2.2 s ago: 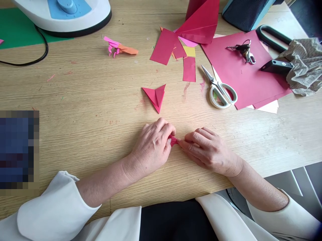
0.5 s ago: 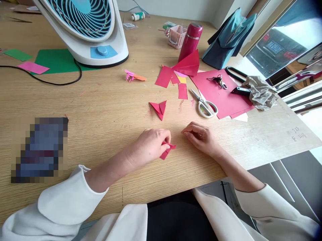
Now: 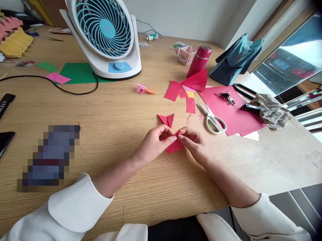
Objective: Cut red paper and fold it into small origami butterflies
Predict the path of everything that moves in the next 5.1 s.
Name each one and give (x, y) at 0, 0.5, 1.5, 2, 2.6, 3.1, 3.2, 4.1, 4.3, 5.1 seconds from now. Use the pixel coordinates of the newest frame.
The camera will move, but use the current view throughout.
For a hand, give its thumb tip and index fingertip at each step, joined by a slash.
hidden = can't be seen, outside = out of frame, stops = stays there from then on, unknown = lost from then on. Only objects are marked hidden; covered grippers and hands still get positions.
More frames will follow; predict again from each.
small partly folded red paper: (174, 144) (175, 145) (175, 141) (175, 140) (175, 143) (176, 142) (176, 141) (178, 142) (178, 142) (179, 149)
left hand: (177, 137)/(172, 138) (177, 138)/(174, 140) (175, 138)/(175, 140) (172, 136)/(173, 139) (176, 137)/(174, 139) (177, 137)/(173, 139) (177, 137)/(172, 139) (178, 139)/(173, 140) (177, 138)/(173, 140) (172, 145)/(172, 145)
right hand: (178, 136)/(178, 138) (178, 137)/(178, 140) (178, 140)/(178, 143) (174, 140)/(175, 141) (173, 140)/(174, 143) (172, 141)/(176, 145) (172, 141)/(176, 145) (174, 141)/(177, 144) (175, 141)/(177, 145) (185, 140)/(183, 140)

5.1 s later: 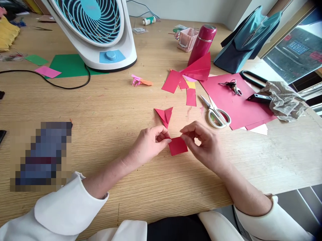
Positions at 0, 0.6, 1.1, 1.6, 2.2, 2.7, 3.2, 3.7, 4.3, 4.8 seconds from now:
small partly folded red paper: (178, 145) (174, 153) (173, 153) (172, 152) (172, 152) (173, 149) (173, 149) (172, 149) (173, 149) (174, 152)
left hand: (170, 141)/(170, 141) (167, 144)/(168, 149) (164, 145)/(166, 149) (163, 144)/(164, 148) (162, 145)/(163, 147) (163, 145)/(163, 148) (163, 144)/(161, 148) (160, 145)/(165, 147) (161, 152)/(167, 149) (165, 145)/(165, 148)
right hand: (184, 136)/(182, 136) (176, 150)/(172, 151) (173, 149)/(172, 152) (172, 148)/(172, 152) (175, 148)/(174, 153) (177, 155)/(169, 151) (176, 155)/(169, 152) (176, 154)/(170, 154) (176, 156)/(174, 158) (176, 149)/(180, 155)

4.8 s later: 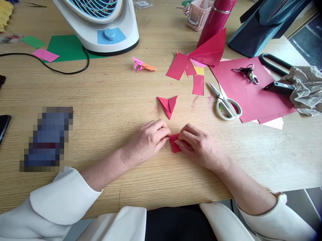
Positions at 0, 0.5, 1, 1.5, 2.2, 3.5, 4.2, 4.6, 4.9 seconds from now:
small partly folded red paper: (176, 143) (177, 144) (177, 145) (179, 144) (180, 140) (180, 137) (182, 139) (178, 133) (178, 134)
left hand: (166, 136)/(167, 140) (170, 139)/(169, 140) (169, 138)/(168, 141) (167, 136)/(168, 138) (178, 133)/(175, 136) (184, 125)/(181, 132) (186, 130)/(184, 133) (181, 130)/(181, 130) (182, 131)/(182, 132)
right hand: (178, 140)/(182, 147) (178, 140)/(182, 144) (178, 141)/(181, 144) (177, 141)/(175, 134) (177, 138)/(183, 141) (184, 132)/(183, 125) (187, 129)/(188, 126) (186, 131)/(188, 129) (185, 131)/(188, 131)

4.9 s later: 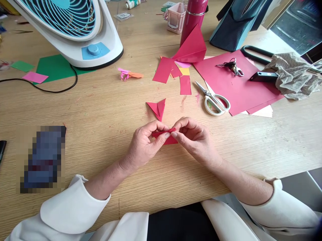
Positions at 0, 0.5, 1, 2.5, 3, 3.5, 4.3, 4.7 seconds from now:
small partly folded red paper: (166, 137) (169, 139) (170, 144) (163, 133) (164, 135) (167, 143) (167, 152) (167, 153)
left hand: (170, 134)/(171, 134) (174, 136)/(170, 138) (177, 139)/(173, 139) (165, 137)/(173, 140) (169, 134)/(169, 137) (175, 137)/(170, 138) (177, 145)/(175, 145) (176, 146)/(172, 147)
right hand: (172, 134)/(175, 133) (173, 133)/(174, 133) (174, 138)/(177, 137) (177, 138)/(174, 142) (177, 136)/(175, 138) (175, 136)/(176, 135) (177, 144)/(177, 146) (177, 144)/(176, 145)

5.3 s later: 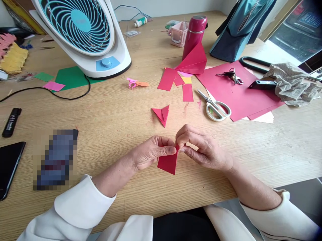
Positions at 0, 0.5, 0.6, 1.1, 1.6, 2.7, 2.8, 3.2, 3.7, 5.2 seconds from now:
small partly folded red paper: (169, 160) (169, 148) (169, 147) (168, 141) (171, 143) (178, 141) (178, 141) (177, 141) (179, 141) (180, 142)
left hand: (180, 151)/(173, 153) (180, 142)/(174, 146) (178, 140)/(173, 145) (174, 135)/(171, 141) (175, 135)/(173, 137) (170, 135)/(169, 139) stops
right hand: (180, 150)/(180, 153) (184, 136)/(183, 137) (183, 134)/(183, 136) (177, 139)/(176, 140) (170, 141)/(176, 144) (174, 140)/(175, 142) (173, 140)/(175, 142) stops

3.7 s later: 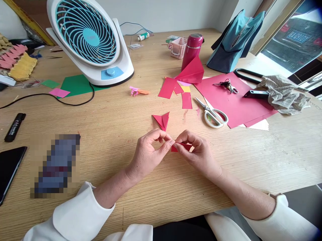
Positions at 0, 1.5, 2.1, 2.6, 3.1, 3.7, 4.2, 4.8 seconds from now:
small partly folded red paper: (179, 147) (180, 148) (175, 149) (174, 147) (173, 145) (174, 141) (175, 137) (174, 133)
left hand: (172, 140)/(170, 144) (173, 141)/(172, 145) (171, 141)/(170, 145) (173, 139)/(171, 141) (173, 140)/(171, 141) (173, 139)/(170, 142) (173, 137)/(171, 141) (171, 137)/(168, 138)

